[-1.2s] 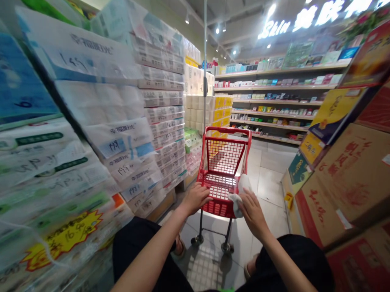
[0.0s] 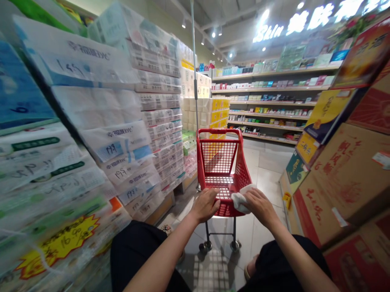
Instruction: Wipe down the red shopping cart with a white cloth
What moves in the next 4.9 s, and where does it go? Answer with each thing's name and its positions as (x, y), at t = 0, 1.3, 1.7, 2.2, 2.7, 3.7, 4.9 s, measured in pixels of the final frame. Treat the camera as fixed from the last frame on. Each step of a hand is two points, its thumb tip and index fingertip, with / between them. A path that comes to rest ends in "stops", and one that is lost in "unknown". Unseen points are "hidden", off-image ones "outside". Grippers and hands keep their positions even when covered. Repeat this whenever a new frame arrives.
white cloth: (243, 200) (218, 199) (217, 192) (224, 192) (212, 181) (214, 184) (219, 186)
left hand: (220, 202)/(222, 193) (221, 205)/(225, 204) (233, 205)/(237, 198) (226, 195)/(231, 193) (218, 183)/(218, 180) (222, 185)/(222, 180) (237, 196)/(239, 190)
right hand: (243, 202)/(243, 200) (248, 197)/(242, 190) (231, 192)/(226, 187) (253, 199)/(248, 189) (233, 196)/(235, 197) (234, 193)/(239, 197) (238, 191)/(238, 179)

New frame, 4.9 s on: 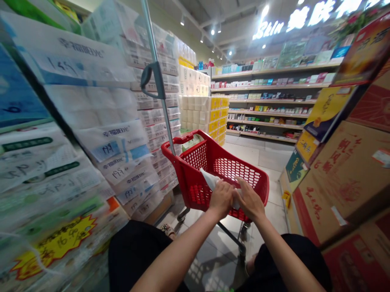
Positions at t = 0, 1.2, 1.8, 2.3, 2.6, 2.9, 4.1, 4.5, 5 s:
red shopping cart: (214, 177) (210, 171) (213, 175) (225, 178) (232, 181) (233, 182) (232, 181) (233, 181) (232, 176)
white cloth: (217, 185) (221, 182) (219, 183) (265, 190) (243, 188) (231, 184) (211, 175) (187, 158) (197, 167)
left hand: (235, 195)/(237, 189) (198, 167)/(199, 164) (203, 176)/(202, 165) (216, 178)/(217, 168) (224, 180)/(228, 170) (223, 184)/(229, 174) (204, 183)/(218, 179) (185, 172)/(189, 161) (213, 168)/(204, 163)
right hand: (236, 191)/(235, 179) (222, 181)/(223, 174) (222, 180)/(221, 179) (270, 190)/(269, 186) (241, 184)/(238, 177) (229, 186)/(224, 174) (243, 181)/(240, 177) (242, 181)/(240, 179) (225, 172)/(224, 165)

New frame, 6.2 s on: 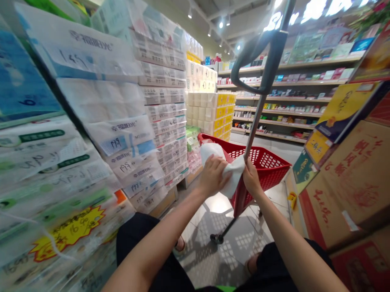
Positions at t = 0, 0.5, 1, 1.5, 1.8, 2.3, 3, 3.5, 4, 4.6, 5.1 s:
red shopping cart: (243, 175) (241, 175) (240, 172) (237, 167) (231, 166) (228, 167) (231, 169) (229, 169) (227, 171) (222, 171) (222, 171)
white cloth: (223, 169) (222, 167) (224, 163) (241, 167) (231, 164) (213, 157) (219, 158) (226, 162) (213, 159) (204, 168) (201, 167)
left hand: (228, 170)/(229, 165) (227, 167)/(231, 165) (230, 163)/(233, 161) (257, 172)/(258, 164) (247, 170)/(249, 163) (218, 153)/(221, 145) (227, 147)/(222, 148) (245, 158)/(243, 154) (218, 151)/(211, 153) (237, 156)/(231, 157) (227, 165)/(229, 155)
right hand: (241, 163)/(239, 165) (245, 166)/(246, 169) (247, 163)/(248, 166) unknown

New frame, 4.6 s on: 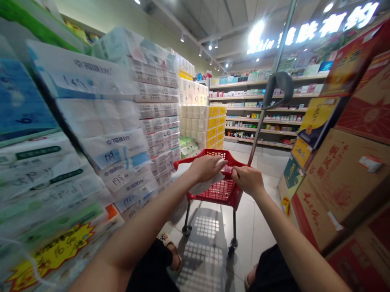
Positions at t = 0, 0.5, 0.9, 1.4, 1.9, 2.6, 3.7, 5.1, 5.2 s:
red shopping cart: (213, 178) (213, 179) (211, 178) (214, 178) (214, 178) (215, 178) (217, 176) (222, 173) (221, 172)
white cloth: (196, 177) (194, 176) (194, 172) (202, 178) (198, 177) (205, 178) (201, 176) (228, 171) (227, 170)
left hand: (225, 164)/(221, 165) (217, 173)/(219, 163) (226, 173)/(224, 162) (216, 169)/(221, 163) (206, 159)/(204, 163) (223, 174)/(227, 166) (212, 168)/(214, 159) (214, 159)/(211, 163) (211, 158)/(209, 161)
right hand: (234, 171)/(237, 176) (235, 171)/(237, 176) (232, 169)/(234, 174) (235, 170)/(237, 175) (236, 170)/(238, 175) (244, 171)/(240, 171) (243, 166)/(242, 170) (222, 160)/(224, 157) (215, 159)/(216, 158)

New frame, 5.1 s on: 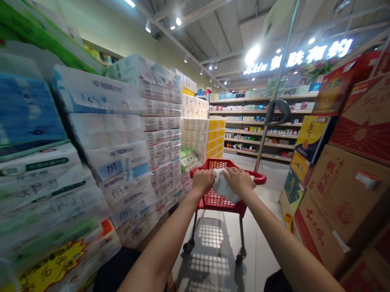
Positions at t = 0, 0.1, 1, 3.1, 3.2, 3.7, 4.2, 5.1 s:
red shopping cart: (223, 187) (222, 185) (225, 187) (226, 187) (228, 187) (229, 187) stops
white cloth: (229, 184) (228, 184) (238, 184) hidden (242, 183) (243, 181) (243, 184) (244, 185)
left hand: (215, 172)/(212, 175) (212, 171)/(210, 173) (221, 184)/(215, 177) (218, 185)/(219, 179) (219, 185)/(218, 180) (217, 184)/(213, 183) (219, 183)/(217, 183) (228, 189)/(230, 168)
right hand: (223, 173)/(225, 170) (216, 172)/(217, 171) (216, 173)/(213, 169) unknown

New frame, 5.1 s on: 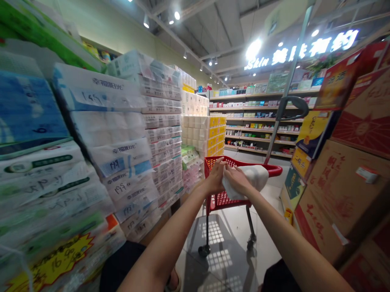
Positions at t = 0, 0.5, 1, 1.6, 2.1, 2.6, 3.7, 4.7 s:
red shopping cart: (232, 183) (232, 183) (229, 181) (230, 182) (229, 186) (226, 186) (227, 195) (222, 197)
white cloth: (245, 180) (231, 177) (210, 173) (210, 178) (223, 185) (220, 185) (224, 195) (204, 198)
left hand: (229, 185)/(230, 164) (207, 166)/(213, 160) (236, 176)/(230, 165) (223, 178)/(216, 177) (227, 177)/(225, 184) (227, 179)/(232, 181) (240, 194)/(238, 188) (219, 195)/(217, 194)
right hand: (228, 170)/(223, 166) (252, 171)/(248, 165) (240, 169)/(236, 161) (244, 169)/(240, 163) (245, 165)/(237, 167) (229, 173)/(225, 163) (247, 183)/(252, 190) (255, 188)/(251, 186)

